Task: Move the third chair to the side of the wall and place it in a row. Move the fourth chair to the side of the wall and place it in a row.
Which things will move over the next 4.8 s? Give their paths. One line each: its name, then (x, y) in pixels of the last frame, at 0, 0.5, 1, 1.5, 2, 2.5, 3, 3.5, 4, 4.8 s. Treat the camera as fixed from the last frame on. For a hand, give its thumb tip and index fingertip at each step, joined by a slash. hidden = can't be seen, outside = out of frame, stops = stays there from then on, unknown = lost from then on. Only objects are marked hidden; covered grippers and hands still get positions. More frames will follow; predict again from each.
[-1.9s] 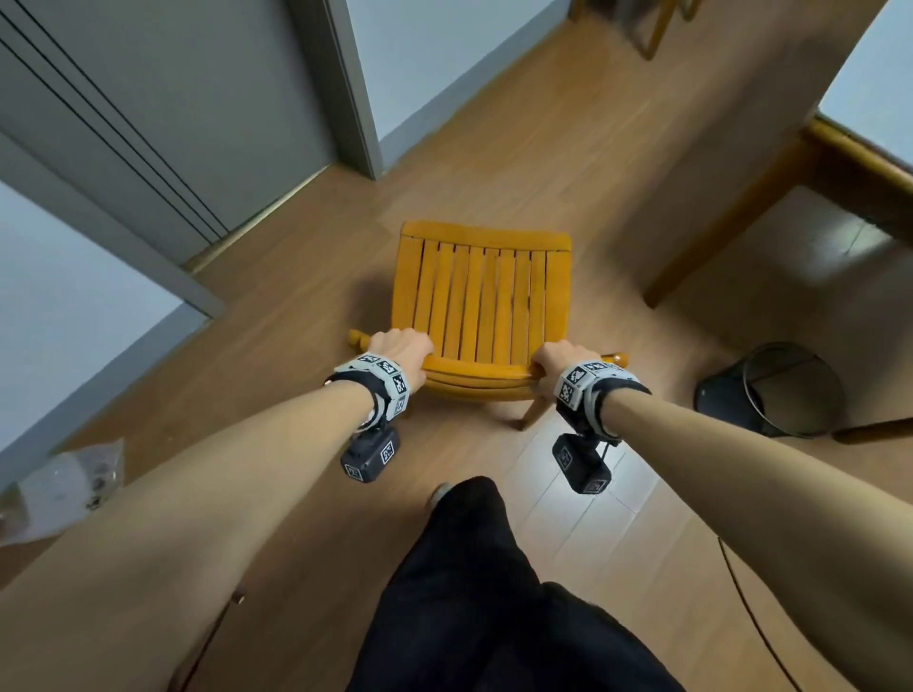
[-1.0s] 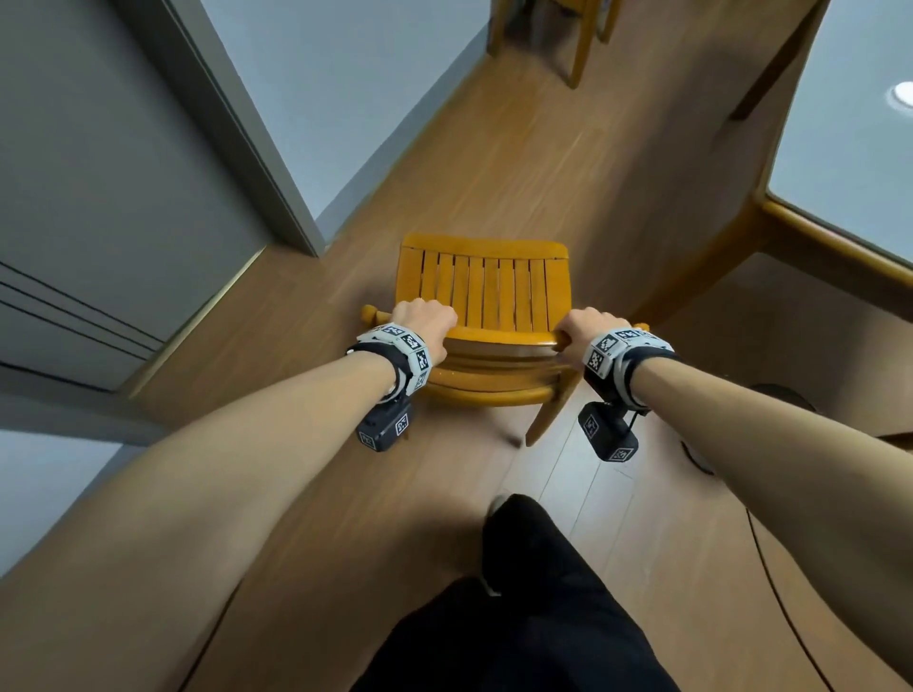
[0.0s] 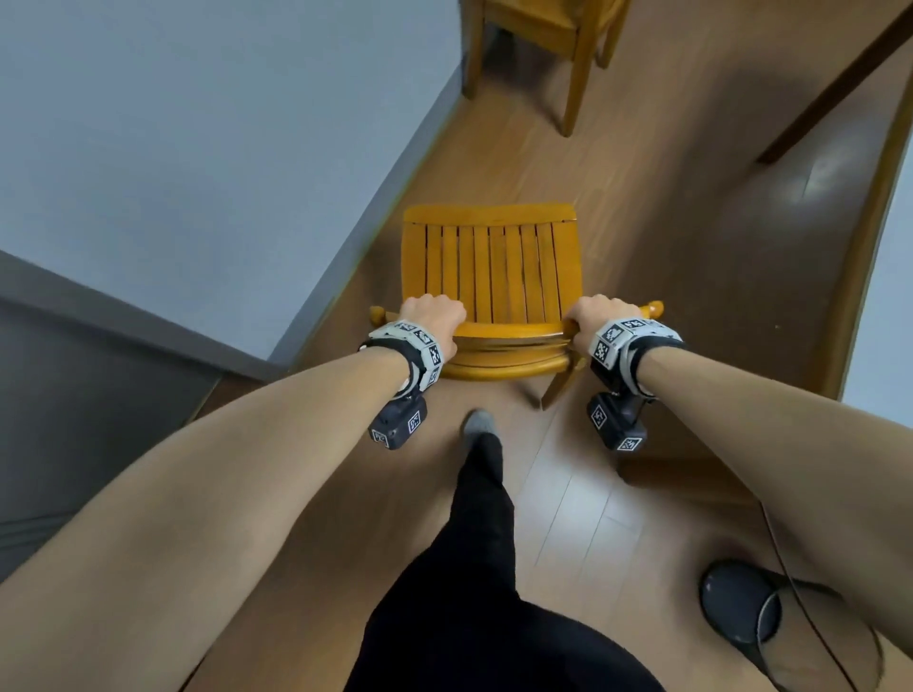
wooden slatted chair: (492, 293) (546, 116) (572, 20) outside outside outside outside outside hidden hidden
left hand: (449, 338)/(451, 333) (496, 171)/(497, 171) (565, 96)/(565, 100) (566, 11)/(566, 18) outside (612, 4)/(616, 7) outside/(605, 1) (752, 235)/(716, 284) outside outside
right hand: (578, 336)/(571, 329) (610, 169)/(605, 168) (651, 74)/(646, 71) outside outside outside outside (619, 136)/(572, 164) (633, 496)/(595, 554) outside

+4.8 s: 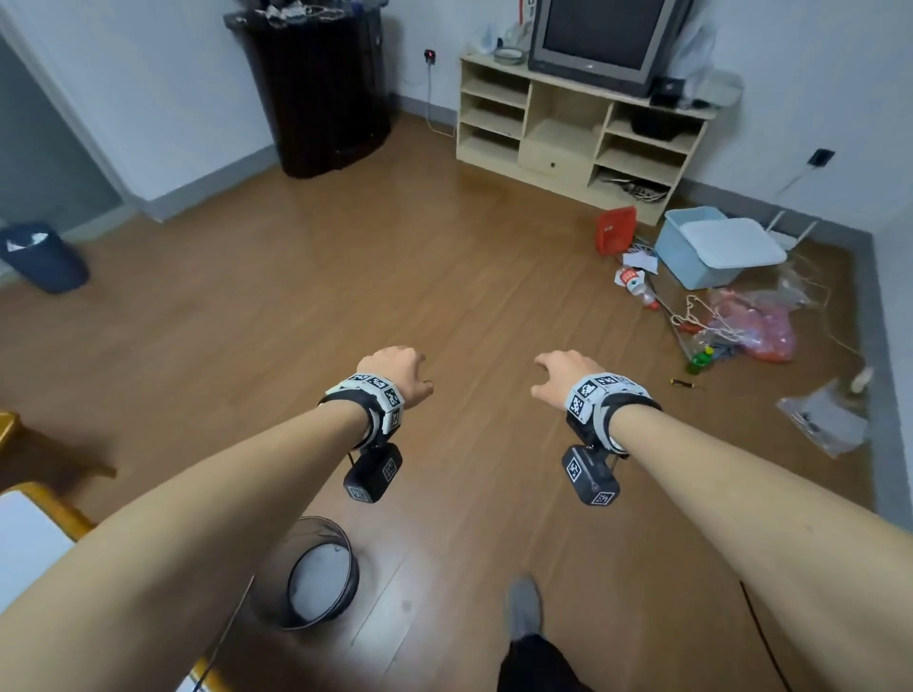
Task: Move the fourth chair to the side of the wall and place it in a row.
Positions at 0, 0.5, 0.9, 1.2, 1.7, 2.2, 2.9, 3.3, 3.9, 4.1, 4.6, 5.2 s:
wooden slatted chair: (11, 431) (11, 431) (11, 431) (11, 431) (11, 431) (11, 431) (11, 431) (11, 431) (11, 431) (11, 431) outside outside
left hand: (431, 381)/(423, 355) (273, 255)/(258, 245) (116, 240)/(101, 239) outside outside outside outside outside outside outside outside outside
right hand: (536, 388)/(536, 357) (355, 243)/(352, 238) (193, 220)/(181, 217) (78, 191)/(63, 190) outside outside outside outside outside outside outside outside

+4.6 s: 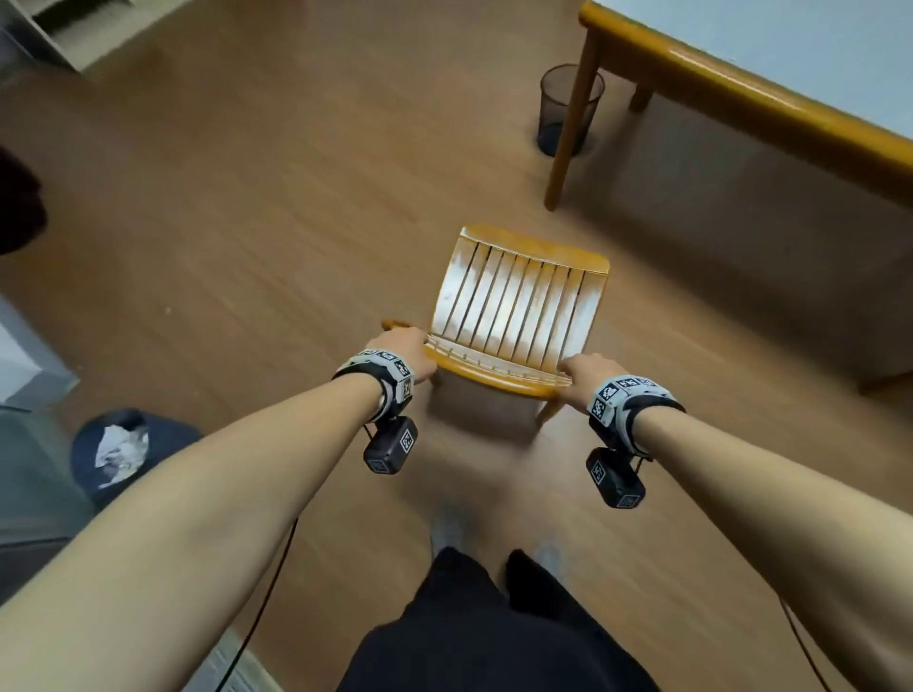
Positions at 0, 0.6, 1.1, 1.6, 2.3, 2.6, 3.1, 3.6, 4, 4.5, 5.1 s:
wooden slatted chair: (511, 317) (515, 321) (518, 303) (518, 248) (443, 163) (441, 126) (456, 71) (478, 18) outside outside outside
left hand: (427, 363)/(425, 342) (428, 361)/(436, 346) (440, 303)/(449, 301) (472, 191)/(470, 195) (399, 107)/(400, 109) (392, 52)/(400, 51) outside outside outside outside outside
right hand: (561, 390)/(565, 381) (529, 397)/(525, 391) (547, 338)/(543, 340) (577, 204)/(575, 206) (483, 99)/(475, 104) (471, 47)/(467, 51) outside outside outside outside outside

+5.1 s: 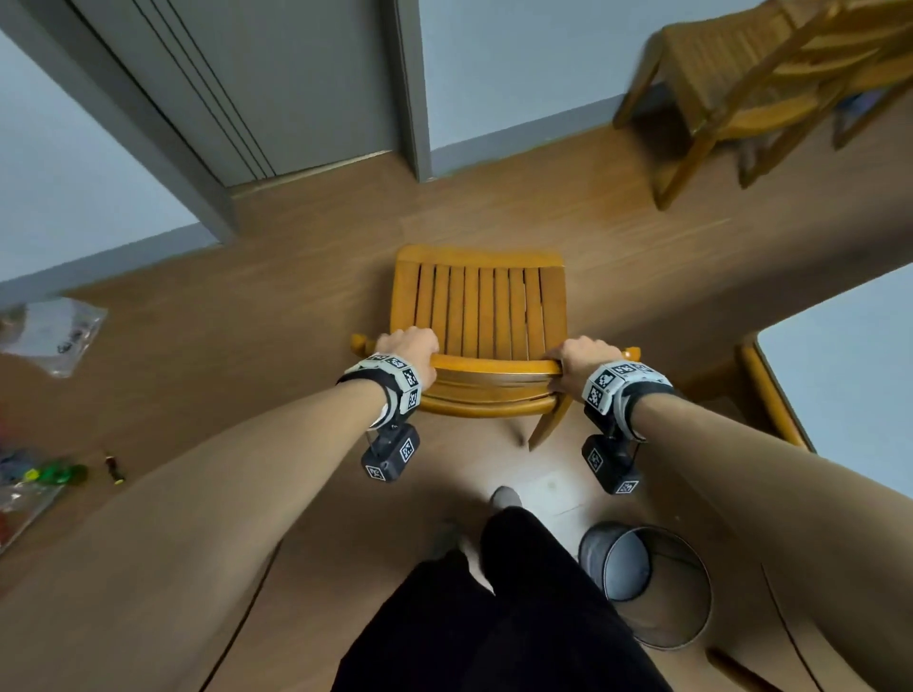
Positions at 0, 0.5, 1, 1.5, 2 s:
wooden slatted chair: (478, 328) (552, 186) (603, 85) (644, 16) outside
left hand: (424, 367)/(430, 371) (496, 204)/(503, 208) (557, 115)/(558, 121) (602, 54)/(603, 56) (662, 35)/(664, 37)
right hand: (552, 382)/(549, 374) (607, 238)/(602, 232) (660, 142)/(646, 144) (697, 70)/(690, 73) (743, 40)/(733, 38)

